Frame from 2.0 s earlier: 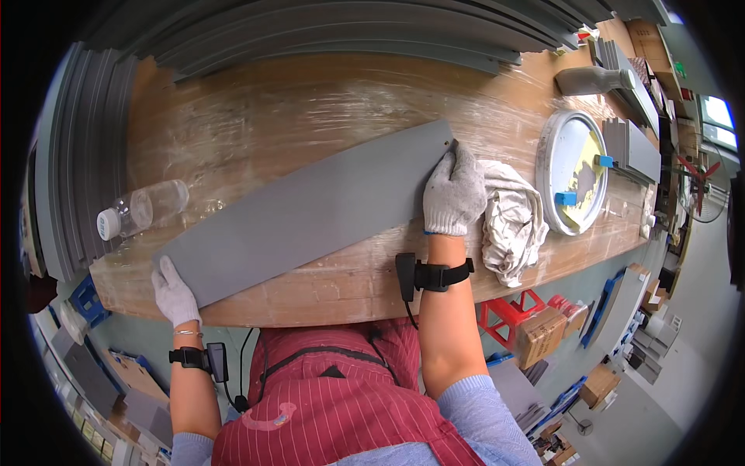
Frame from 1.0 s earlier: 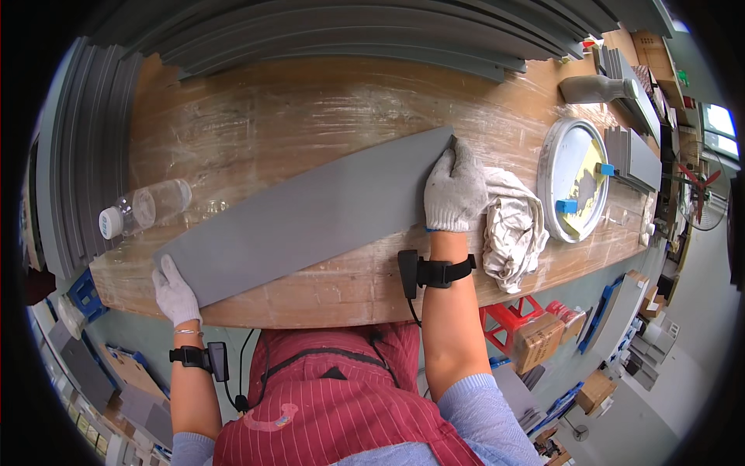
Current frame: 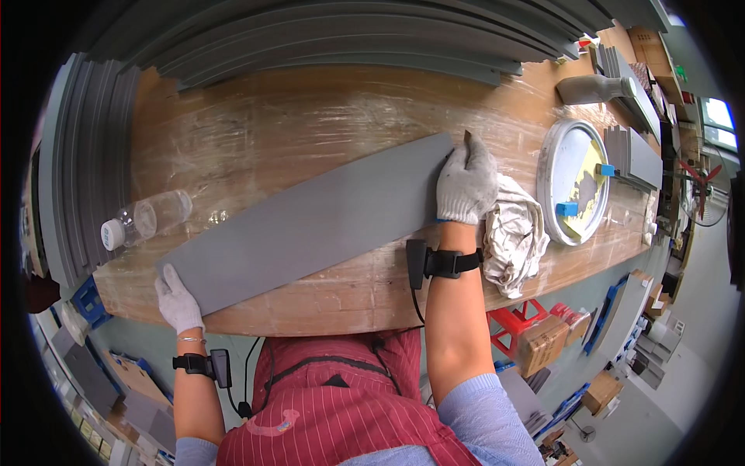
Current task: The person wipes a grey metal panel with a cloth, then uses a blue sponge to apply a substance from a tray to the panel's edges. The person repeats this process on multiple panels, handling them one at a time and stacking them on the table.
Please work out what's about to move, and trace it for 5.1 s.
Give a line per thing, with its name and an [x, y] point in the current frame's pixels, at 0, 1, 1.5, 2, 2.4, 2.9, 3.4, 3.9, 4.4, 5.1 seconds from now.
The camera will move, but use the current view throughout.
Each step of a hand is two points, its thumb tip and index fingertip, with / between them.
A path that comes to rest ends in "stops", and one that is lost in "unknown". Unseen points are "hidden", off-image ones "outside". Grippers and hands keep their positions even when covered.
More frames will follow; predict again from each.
long grey panel: [310, 227] [311, 226] [282, 238] [228, 266] [218, 269] [215, 268] [225, 272] [223, 281] [233, 279] [237, 278]
small flat metal scraper blade: [468, 140] [393, 187] [325, 176] [232, 215] [177, 245] [172, 258] [179, 267] hidden hidden hidden
left hand: [167, 265]/[161, 276] [170, 263]/[169, 273] [159, 278]/[186, 263] [152, 288]/[193, 257] [159, 280]/[192, 252] [163, 279]/[193, 252] [165, 278]/[194, 253] [162, 276]/[191, 254] [192, 281]/[192, 255] [191, 279]/[190, 253]
right hand: [459, 142]/[466, 133] [397, 200]/[396, 182] [326, 186]/[324, 166] [237, 224]/[229, 207] [186, 260]/[176, 248] [183, 267]/[171, 255] [187, 268]/[173, 263] [231, 313]/[210, 312] [244, 326]/[225, 321] [241, 341]/[223, 332]

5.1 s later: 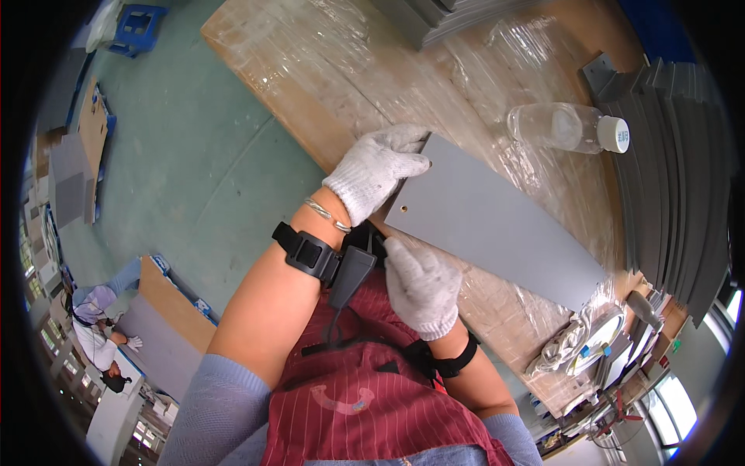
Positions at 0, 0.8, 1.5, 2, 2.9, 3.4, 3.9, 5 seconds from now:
long grey panel: [491, 224] [488, 222] [500, 221] [506, 233] [491, 227] [485, 227] [490, 224] [493, 227]
small flat metal scraper blade: hidden [575, 261] hidden hidden hidden [560, 248] [582, 289] [479, 211]
left hand: [424, 157]/[427, 130] [424, 151]/[424, 119] [431, 142]/[430, 114] [410, 190]/[422, 171] [411, 195]/[423, 175] [405, 137]/[391, 137] [399, 128]/[377, 125] [404, 141]/[409, 150]
right hand: [394, 262]/[392, 239] [569, 266]/[574, 259] [377, 256]/[376, 241] [508, 290]/[505, 281] [421, 240]/[427, 237] [558, 253]/[558, 250] [578, 290]/[579, 290] [470, 219]/[481, 210]

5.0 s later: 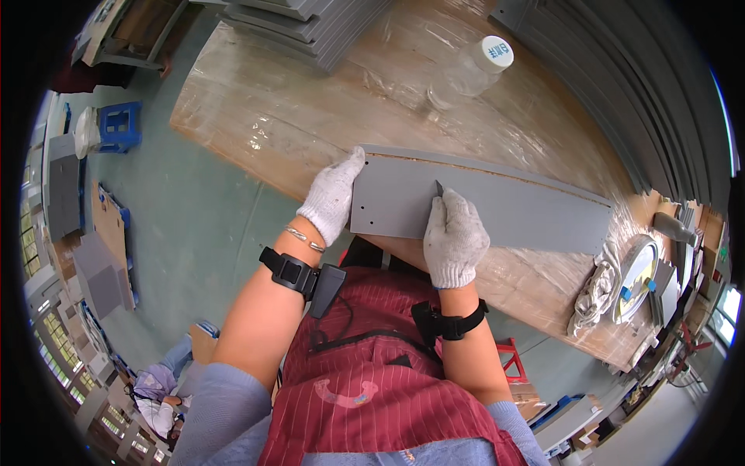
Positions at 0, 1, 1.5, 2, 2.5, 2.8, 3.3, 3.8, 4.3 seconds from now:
long grey panel: [487, 203] [464, 208] [462, 206] [473, 225] [480, 228] stops
white cloth rag: [596, 291] [596, 291] [596, 291] [586, 303] [590, 315] [593, 307] [592, 307] [591, 310] [572, 273]
clear plastic bottle with white cap: [468, 75] [468, 75] [468, 75] [468, 75] [476, 67] [570, 213] [550, 243] [530, 177] [501, 95]
small flat metal scraper blade: [440, 189] [519, 187] [597, 200] [638, 209] stops
left hand: [357, 151]/[370, 157] [364, 171]/[374, 162] [350, 186]/[356, 159] [390, 184]/[377, 160] [445, 72]/[406, 24] [514, 219]/[519, 174] [482, 232]/[496, 207] [459, 190]/[464, 138] [471, 127]/[445, 74]
right hand: [435, 198]/[443, 187] [513, 198]/[519, 190] [633, 234]/[638, 230] [585, 318]/[590, 311] [595, 326]/[591, 329] [585, 311]/[588, 312] [584, 312]/[591, 308] [590, 317]/[590, 315] [585, 260]/[587, 258]

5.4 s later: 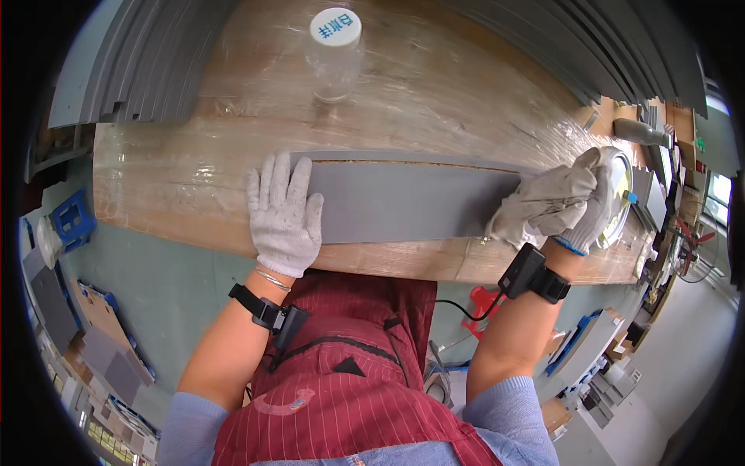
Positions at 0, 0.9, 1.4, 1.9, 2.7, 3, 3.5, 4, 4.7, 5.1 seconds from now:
long grey panel: [402, 199] [420, 204] [443, 194] [438, 180] stops
white cloth rag: [545, 204] [494, 185] [384, 194] [359, 147] [264, 215] [484, 182] [404, 197] [248, 147] [515, 187] [518, 199]
clear plastic bottle with white cap: [334, 55] [334, 55] [334, 55] [334, 55] [334, 55] [334, 55] [334, 55] [334, 55] [342, 46] [385, 175]
left hand: [315, 195]/[303, 158] [283, 197]/[278, 162] [286, 199]/[266, 165] [314, 240]/[294, 210] [292, 245]/[269, 213] [306, 254]/[302, 232] [290, 246]/[279, 222] [297, 234]/[283, 210] [395, 70]/[313, 37] [406, 161]/[409, 151]
right hand: [598, 169]/[585, 163] [506, 200]/[517, 185] [415, 222]/[412, 202] [345, 176]/[345, 149] [270, 242]/[252, 222] [474, 180]/[493, 159] [396, 210]/[389, 181] [277, 188]/[275, 158] [522, 180]/[534, 168] [525, 182]/[534, 168]

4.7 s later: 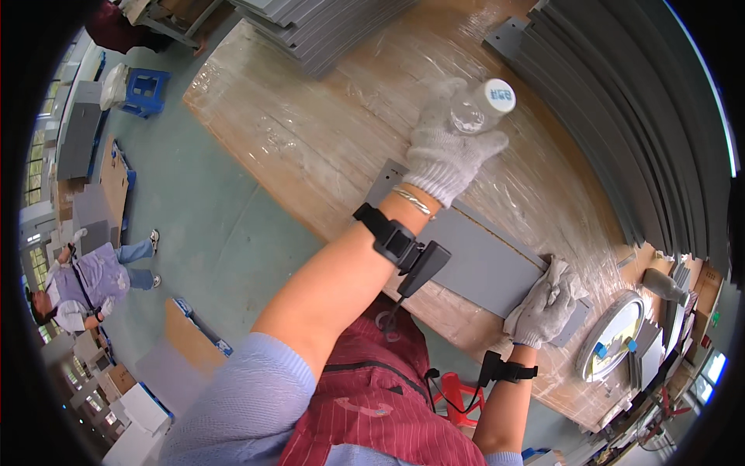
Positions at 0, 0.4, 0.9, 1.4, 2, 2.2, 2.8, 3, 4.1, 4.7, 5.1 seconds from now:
long grey panel: [475, 254] [475, 254] [475, 254] [475, 254] [470, 241] [453, 216] [479, 243] [489, 257] [440, 216] [479, 254] [469, 260]
white cloth rag: [538, 291] [534, 301] [538, 297] [555, 278] [532, 271] [499, 239] [388, 161] [361, 154] [502, 233] [541, 299] [379, 205]
clear plastic bottle with white cap: [477, 110] [453, 221] [455, 193] [511, 172] [520, 155] stops
left hand: [500, 148]/[455, 87] [472, 221]/[477, 215] [474, 201]/[478, 197] [525, 180]/[508, 136] [387, 230]/[386, 207] [390, 222]/[393, 200] [379, 230]/[368, 225] [376, 226]/[364, 222] [373, 235]/[372, 218] [356, 237]/[358, 225] [334, 221]/[337, 212]
right hand: [547, 286]/[561, 281] [549, 289]/[562, 281] [550, 291]/[562, 285] [553, 283]/[551, 273] [532, 263]/[537, 253] [489, 235]/[498, 225] [377, 180]/[387, 161] [364, 199]/[368, 180] [479, 247]/[490, 230] [538, 289]/[549, 287] [395, 238]/[407, 221]

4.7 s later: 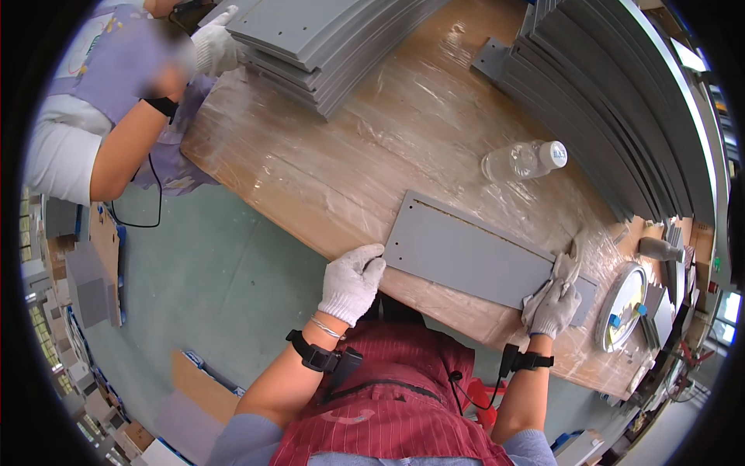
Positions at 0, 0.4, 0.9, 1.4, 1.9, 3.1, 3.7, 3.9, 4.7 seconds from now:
long grey panel: [487, 259] [475, 265] [464, 261] [470, 274] [477, 284] [437, 253] [483, 238] [462, 239] [484, 240]
white cloth rag: [553, 285] [373, 222] [557, 311] [591, 332] [328, 183] [575, 290] [411, 227] [514, 238] [641, 380]
left hand: [378, 262]/[377, 250] [354, 250]/[355, 241] [372, 212]/[357, 189] [361, 239]/[368, 214] [345, 220]/[347, 208] [317, 221]/[320, 184] [373, 222]/[369, 210] [367, 217]/[364, 205] [372, 165]/[414, 185]
right hand: [549, 276]/[557, 273] [419, 255]/[426, 238] [582, 301]/[583, 304] [610, 326]/[610, 318] [368, 244]/[377, 221] [599, 305]/[600, 301] [473, 276]/[482, 259] [534, 275]/[549, 263] unknown

